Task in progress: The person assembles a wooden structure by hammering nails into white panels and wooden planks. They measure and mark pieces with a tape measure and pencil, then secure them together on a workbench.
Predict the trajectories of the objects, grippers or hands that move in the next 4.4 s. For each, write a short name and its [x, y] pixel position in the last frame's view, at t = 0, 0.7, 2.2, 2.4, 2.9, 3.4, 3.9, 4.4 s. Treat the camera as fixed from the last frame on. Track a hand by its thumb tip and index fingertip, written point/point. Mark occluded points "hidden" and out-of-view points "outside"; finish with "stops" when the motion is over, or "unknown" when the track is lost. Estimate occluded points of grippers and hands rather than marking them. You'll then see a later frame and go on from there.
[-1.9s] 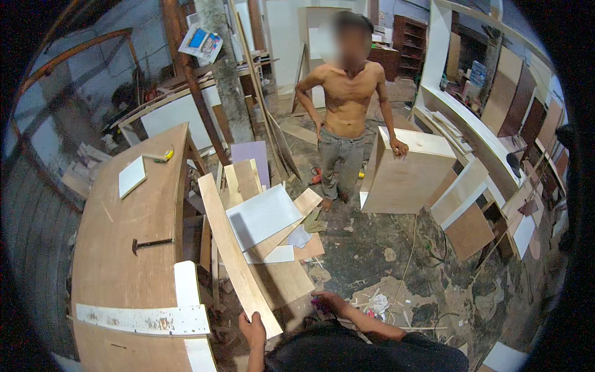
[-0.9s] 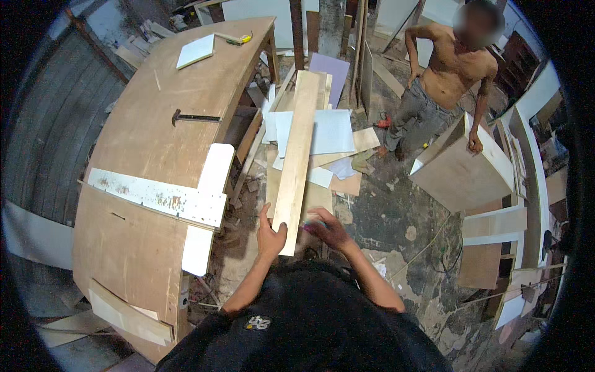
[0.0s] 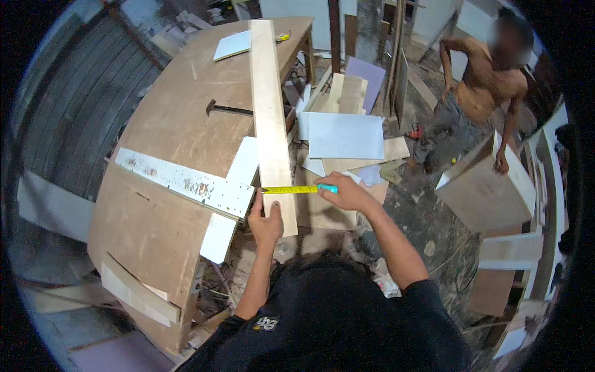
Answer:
long light plywood strip: [270, 126] [245, 118] [186, 113] [191, 112] [220, 125] [271, 141] [168, 210] [154, 193]
teal and pink tape measure: [327, 189] [330, 180] [322, 157] [320, 160] [317, 193] [362, 238] [332, 212] [303, 219]
left hand: [275, 203]/[261, 189] [261, 205]/[243, 189] [250, 209]/[221, 201] [250, 210]/[222, 200] [246, 224]/[229, 211] [279, 232]/[268, 219] [220, 256]/[206, 253] [187, 208]/[180, 216]
right hand: [320, 193]/[316, 183] [323, 186]/[317, 175] [311, 168]/[297, 157] [311, 170]/[299, 159] [307, 202]/[299, 189] [362, 229]/[357, 222] [335, 201]/[328, 201] [306, 207]/[303, 208]

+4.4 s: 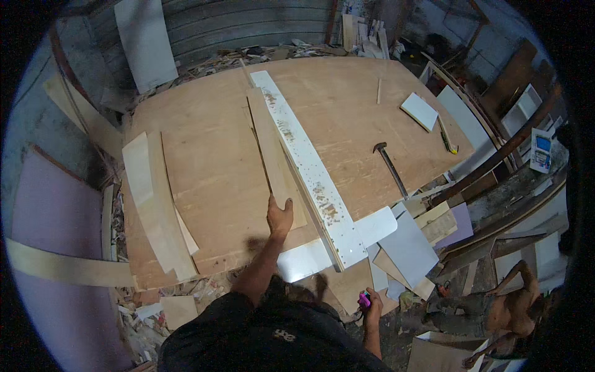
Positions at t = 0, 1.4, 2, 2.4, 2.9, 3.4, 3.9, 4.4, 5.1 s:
teal and pink tape measure: [364, 299] [370, 175] [407, 162] [400, 163] stops
white T-shaped wooden guide: [311, 177] [311, 177] [311, 177] [322, 173] [308, 181] [327, 175] [372, 160] [338, 170] [313, 178]
left hand: [289, 200]/[272, 194] [305, 220]/[292, 211] [315, 229]/[298, 220] [333, 258]/[312, 248] [273, 279]/[259, 284] [281, 280]/[293, 281] [357, 244]/[339, 217] [303, 270]/[295, 259] [304, 272]/[297, 273]
right hand: [375, 295]/[368, 289] [367, 179]/[369, 165] [388, 170]/[394, 156] [393, 190]/[398, 180] [367, 234]/[367, 234] [394, 218]/[390, 220] [366, 276]/[366, 250] [389, 191]/[396, 181] [405, 270]/[412, 267]

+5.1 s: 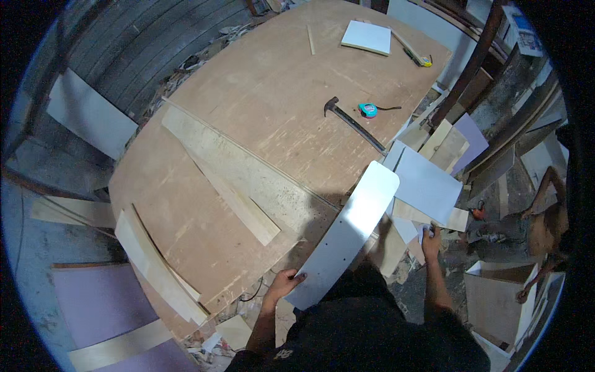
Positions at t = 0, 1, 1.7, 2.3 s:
white T-shaped wooden guide: [265, 186] [256, 181] [257, 186] [252, 179]
claw hammer: [353, 124] [345, 122] [271, 170] [277, 163]
left hand: [306, 277]/[301, 278] [258, 308]/[237, 298] [273, 302]/[251, 279] [269, 304]/[249, 281]
right hand: [424, 226]/[431, 220] [357, 144]/[361, 134] [305, 188]/[293, 171] [307, 175]/[291, 157]

